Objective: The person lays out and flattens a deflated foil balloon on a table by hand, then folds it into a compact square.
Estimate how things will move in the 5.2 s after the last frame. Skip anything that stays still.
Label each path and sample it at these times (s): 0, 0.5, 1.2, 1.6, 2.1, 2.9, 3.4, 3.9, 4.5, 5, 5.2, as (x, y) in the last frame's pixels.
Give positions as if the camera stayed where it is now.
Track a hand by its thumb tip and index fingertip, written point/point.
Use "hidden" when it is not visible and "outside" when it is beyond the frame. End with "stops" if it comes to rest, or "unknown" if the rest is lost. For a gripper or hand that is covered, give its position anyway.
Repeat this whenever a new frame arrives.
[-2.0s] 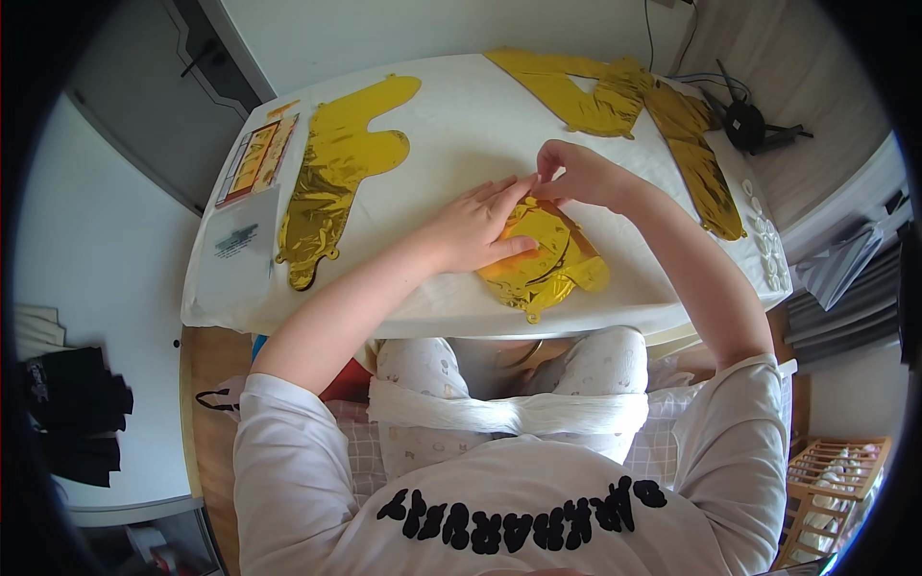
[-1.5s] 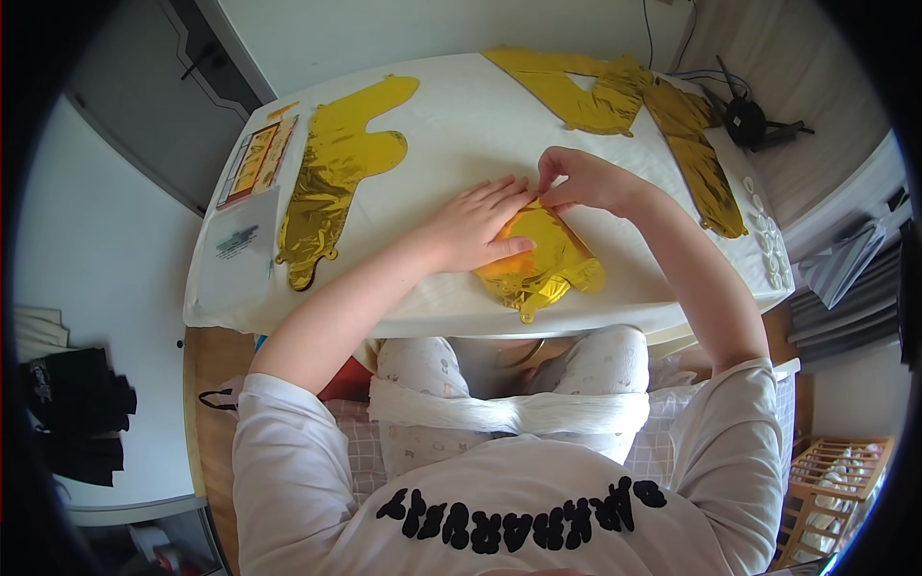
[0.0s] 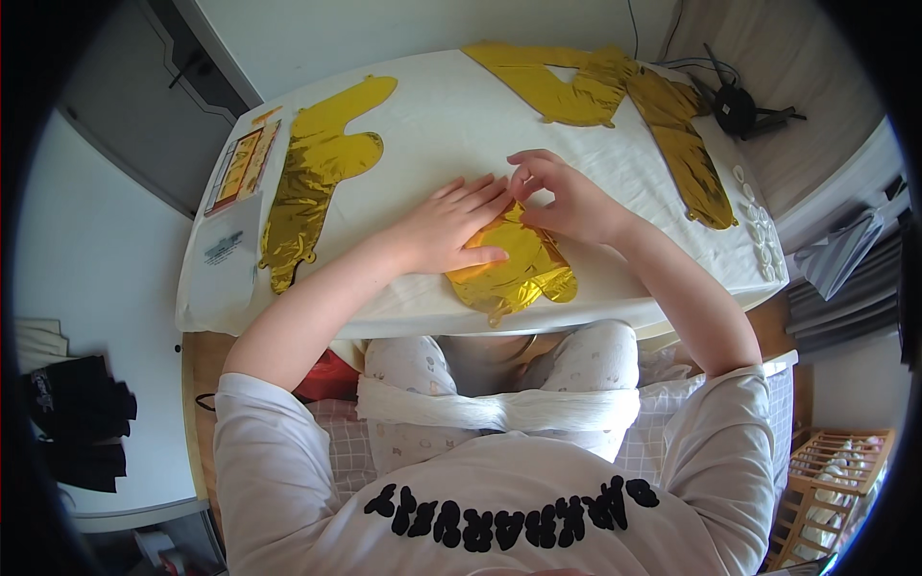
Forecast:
right hand: (527, 218)/(518, 196) (548, 231)/(538, 235) (555, 245)/(543, 241) (559, 248)/(543, 241) (554, 250)/(543, 238) (559, 238)/(532, 228) (550, 236)/(530, 224) (548, 242)/(528, 231) stops

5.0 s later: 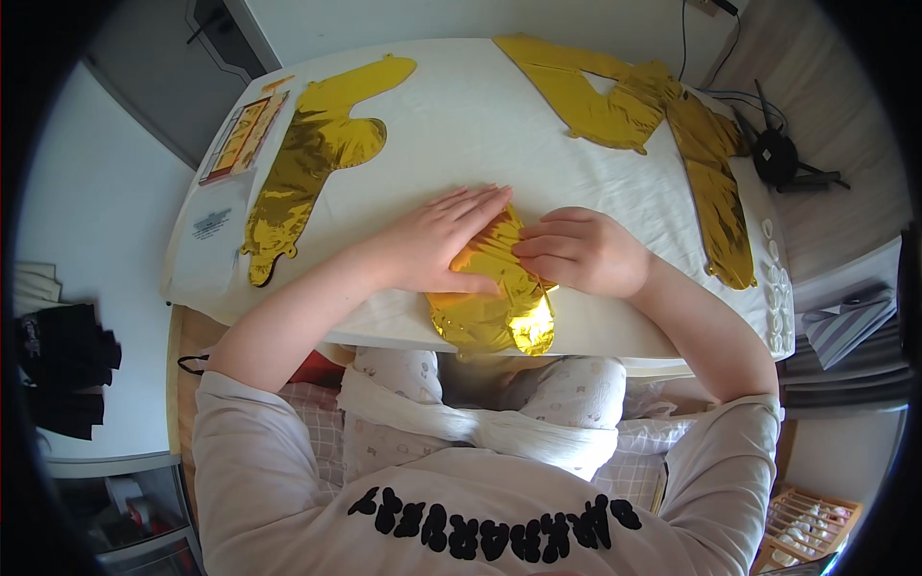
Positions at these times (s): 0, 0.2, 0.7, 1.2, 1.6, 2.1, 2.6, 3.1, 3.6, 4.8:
left hand: (488, 291)/(506, 192) (490, 290)/(507, 207) (485, 288)/(504, 223) (489, 288)/(507, 224) (489, 286)/(511, 221) (493, 288)/(515, 221) (475, 261)/(486, 216) (471, 339)/(459, 307) (462, 329)/(463, 315) (457, 302)/(453, 301)
right hand: (547, 271)/(534, 261) (547, 272)/(534, 262) (549, 277)/(533, 269) (549, 283)/(536, 273) (551, 287)/(535, 277) (550, 292)/(535, 276) (511, 259)/(515, 246) (550, 279)/(541, 270) (554, 282)/(541, 275) (539, 262)/(541, 252)

